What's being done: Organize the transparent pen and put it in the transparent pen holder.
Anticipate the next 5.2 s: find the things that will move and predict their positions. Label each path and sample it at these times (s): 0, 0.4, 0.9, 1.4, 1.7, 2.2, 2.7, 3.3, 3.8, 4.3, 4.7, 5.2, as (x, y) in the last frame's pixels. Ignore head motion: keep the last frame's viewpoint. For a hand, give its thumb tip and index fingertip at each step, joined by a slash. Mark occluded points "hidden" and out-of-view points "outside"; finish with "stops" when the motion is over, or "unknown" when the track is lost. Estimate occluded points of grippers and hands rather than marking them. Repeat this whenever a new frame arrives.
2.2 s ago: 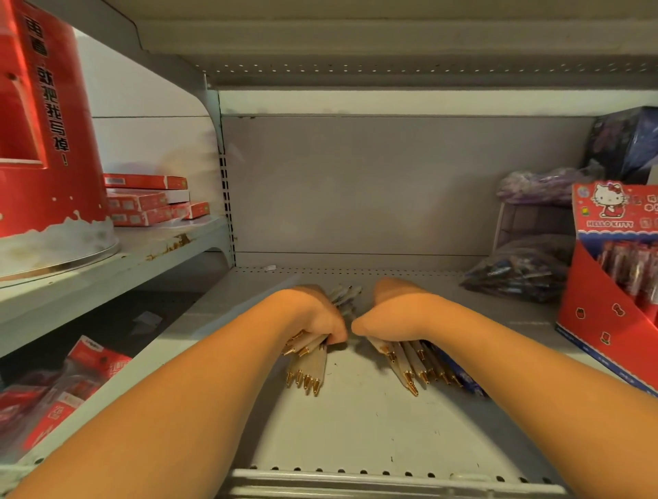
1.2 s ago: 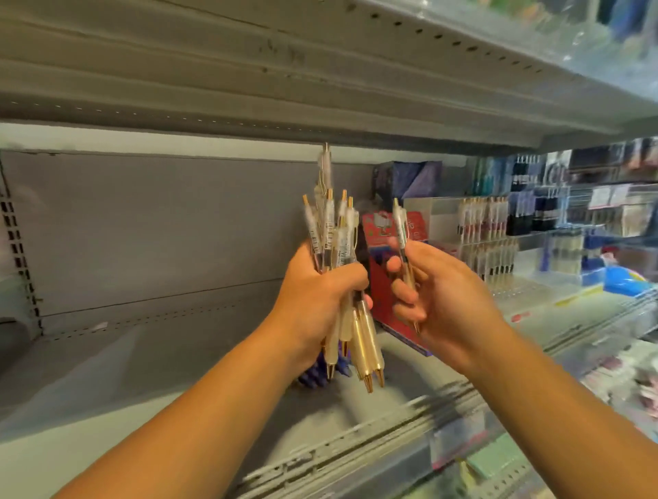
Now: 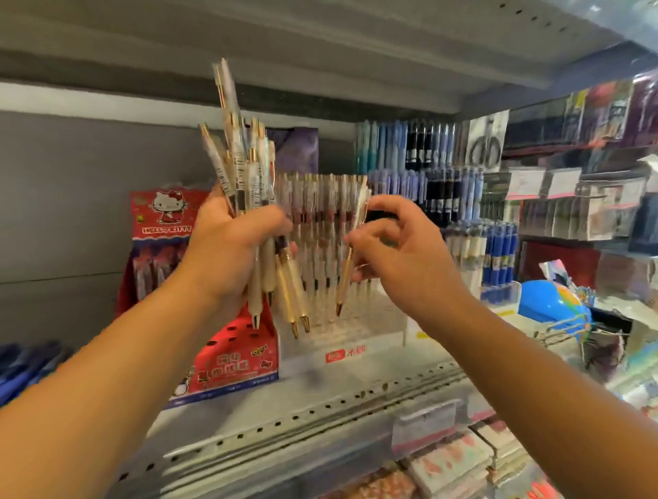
bunch of transparent pens: (257, 211) (257, 216) (265, 252) (279, 263) (274, 261) (277, 261) (263, 257) (276, 258) (280, 263) (277, 260) stops
transparent pen: (351, 250) (315, 247) (308, 276) (311, 287) hidden hidden hidden hidden hidden hidden hidden hidden
transparent pen: hidden hidden hidden hidden hidden (315, 286) (343, 254) (327, 267) (323, 275) (321, 288) hidden hidden
left hand: (285, 226)/(277, 195) (285, 224)/(270, 195) (294, 261)/(278, 232) (304, 270)/(286, 233) (301, 268)/(281, 229) (304, 267)/(285, 237) (295, 264)/(276, 231) (305, 266)/(290, 233) (308, 268)/(296, 231) (305, 265)/(289, 233) (306, 264)/(287, 233) (310, 256)/(282, 225)
right hand: (352, 234)/(359, 205) (311, 239)/(317, 196) (302, 277)/(305, 237) (305, 274)/(311, 240) (301, 271)/(297, 251) (309, 290)/(302, 254) (342, 252)/(350, 204) (326, 268)/(332, 222) (316, 266)/(324, 231) (314, 274)/(320, 245) (299, 308)/(303, 260) (305, 309)/(298, 254)

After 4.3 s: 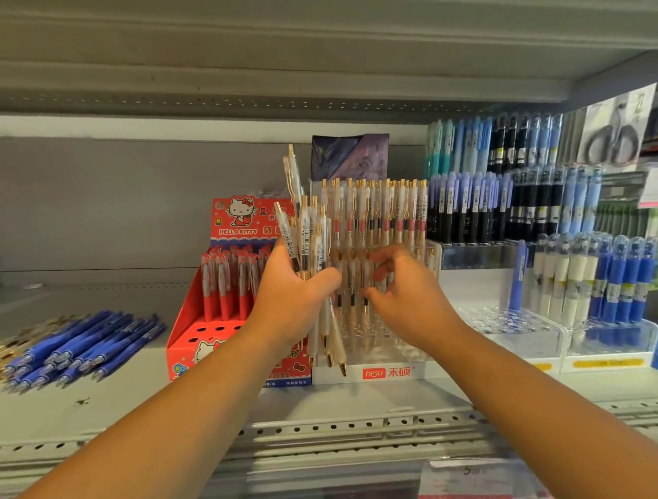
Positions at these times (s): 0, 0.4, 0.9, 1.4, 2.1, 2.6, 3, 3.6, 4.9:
bunch of transparent pens: (313, 264) (314, 266) (313, 265) (308, 262) (310, 264) (320, 263) (327, 274) stops
transparent pen: hidden (336, 308) (340, 309) (382, 259) (382, 284) (379, 298) hidden hidden hidden
transparent pen: hidden hidden hidden hidden hidden hidden (345, 298) (397, 257) (395, 296)
left hand: (340, 272)/(328, 239) (341, 270)/(328, 239) (345, 263)/(324, 230) (337, 261)/(322, 235) (339, 264)/(325, 233) (352, 263)/(337, 230) (365, 278)/(350, 237) (349, 278)/(334, 235) (350, 276)/(340, 235)
right hand: (360, 282)/(369, 253) (328, 315)/(338, 266) (336, 317)/(337, 260) (371, 263)/(404, 196) (376, 281)/(386, 228) (377, 276)/(378, 256) (354, 260)/(352, 255) (406, 237)/(411, 225) (398, 277)/(395, 257)

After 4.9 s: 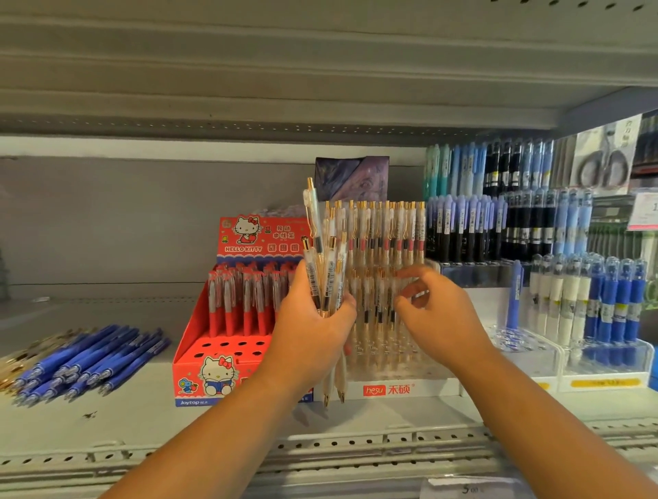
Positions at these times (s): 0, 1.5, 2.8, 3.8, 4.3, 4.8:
bunch of transparent pens: (327, 295) (362, 296) (351, 303) (355, 306) (348, 304) (336, 303)
transparent pen: hidden (378, 316) (427, 292) hidden hidden hidden
transparent pen: hidden hidden hidden (378, 314) (383, 316) (437, 279)
left hand: (351, 295)/(342, 255) (390, 302)/(385, 264) (382, 298)/(379, 271) (380, 315)/(389, 279) (377, 305)/(384, 279) (362, 299)/(359, 284)
right hand: (397, 295)/(395, 275) (379, 291)/(378, 283) (432, 264)/(440, 251) (398, 285)/(395, 271) (389, 296)/(390, 294) (447, 250)/(449, 239)

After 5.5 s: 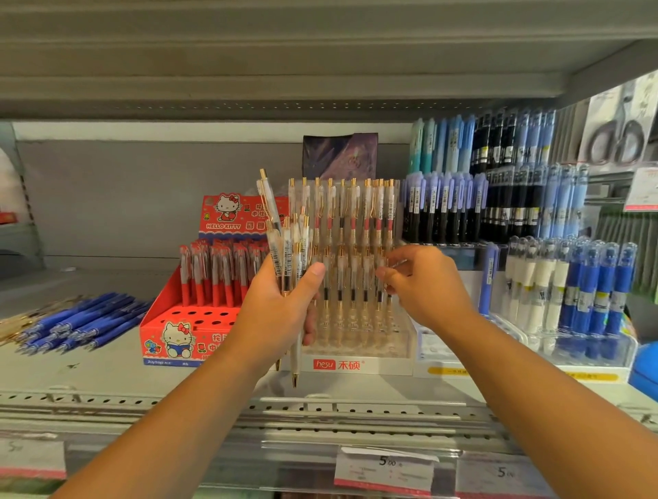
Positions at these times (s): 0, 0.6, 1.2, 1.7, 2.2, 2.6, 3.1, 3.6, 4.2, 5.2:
bunch of transparent pens: (289, 280) (299, 286) (293, 281) (292, 280) (293, 281) (288, 281) (274, 286) (250, 271) (239, 271) (267, 289)
transparent pen: hidden (317, 281) (375, 257) (401, 269) (394, 293) (392, 303) hidden hidden hidden hidden
transparent pen: hidden hidden hidden hidden hidden hidden (291, 277) (323, 255) (293, 276) hidden
left hand: (316, 264)/(315, 269) (335, 279)/(332, 255) (324, 272)/(318, 254) (323, 270)/(320, 257) (315, 273)/(316, 256) (316, 271)/(315, 258) (302, 276)/(307, 271) (273, 264)/(276, 259) (262, 253)/(261, 244) (307, 282)/(298, 263)
right hand: (378, 265)/(383, 256) (325, 257)/(319, 255) (389, 227)/(400, 210) (403, 243)/(408, 225) (391, 268)/(395, 257) (392, 247)/(396, 225) (297, 247)/(300, 239) (340, 232)/(345, 219) (300, 253)/(298, 228) (283, 252)/(273, 239)

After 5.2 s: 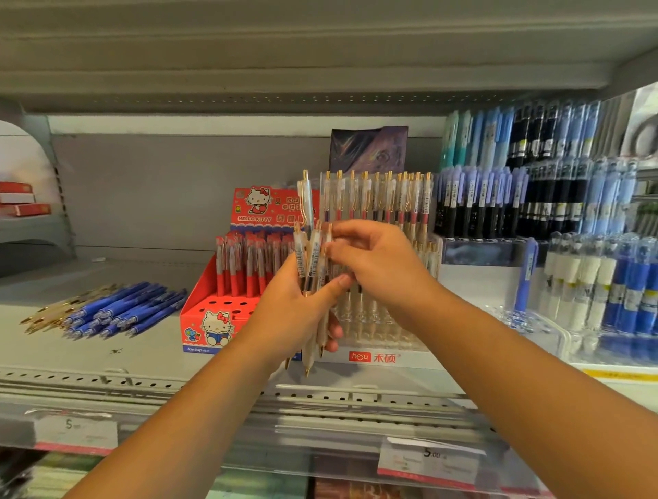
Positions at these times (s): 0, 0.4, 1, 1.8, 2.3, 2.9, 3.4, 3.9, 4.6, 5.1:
bunch of transparent pens: (308, 280) (282, 268) (290, 271) (300, 279) (302, 278) (298, 274) (297, 274) (300, 275) (317, 284) (306, 282)
transparent pen: (321, 280) (350, 258) (347, 264) (336, 288) hidden hidden hidden hidden hidden hidden
transparent pen: hidden hidden hidden (309, 299) (316, 297) (357, 259) (363, 268) (349, 283) hidden hidden
transparent pen: hidden hidden hidden (313, 236) (323, 233) (321, 236) (319, 235) (319, 235) (352, 257) (390, 254)
left hand: (348, 274)/(338, 255) (315, 250)/(305, 244) (311, 240)/(320, 253) (313, 250)/(326, 263) (320, 252)/(332, 263) (315, 257)/(323, 269) (314, 254)/(321, 265) (315, 254)/(326, 261) (340, 268)/(352, 270) (323, 273)/(335, 277)
right hand: (324, 244)/(315, 230) (361, 219)/(374, 199) (348, 228)/(358, 207) (335, 256)/(335, 245) (330, 262)/(322, 253) (380, 226)/(384, 218) (368, 233)/(376, 219) (345, 251)/(352, 242) (356, 230)/(365, 210) (389, 223)/(414, 199)

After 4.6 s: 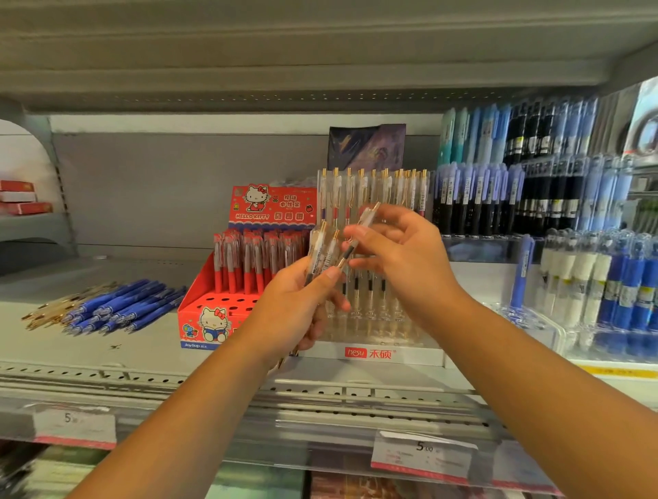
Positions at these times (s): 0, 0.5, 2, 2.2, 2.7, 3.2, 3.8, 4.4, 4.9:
transparent pen: (347, 253) (385, 251) (368, 285) hidden hidden hidden hidden hidden hidden
transparent pen: hidden hidden (330, 278) (328, 275) (355, 272) (375, 265) (370, 286) hidden hidden
transparent pen: hidden hidden hidden hidden hidden (310, 284) (318, 288) (340, 277) (398, 258)
left hand: (335, 264)/(347, 266) (319, 270)/(331, 273) (341, 271)/(352, 267) (339, 269)/(353, 268) (329, 263)/(346, 273) (315, 262)/(338, 270) (333, 265)/(347, 261) (329, 264)/(351, 264) (313, 253)/(321, 279)
right hand: (351, 227)/(360, 207) (385, 219)/(409, 196) (372, 240)/(359, 235) (351, 253)/(339, 238) (363, 232)/(358, 214) (386, 232)/(386, 217) (378, 245)/(380, 228) (356, 239)/(351, 235) (408, 214)/(405, 200)

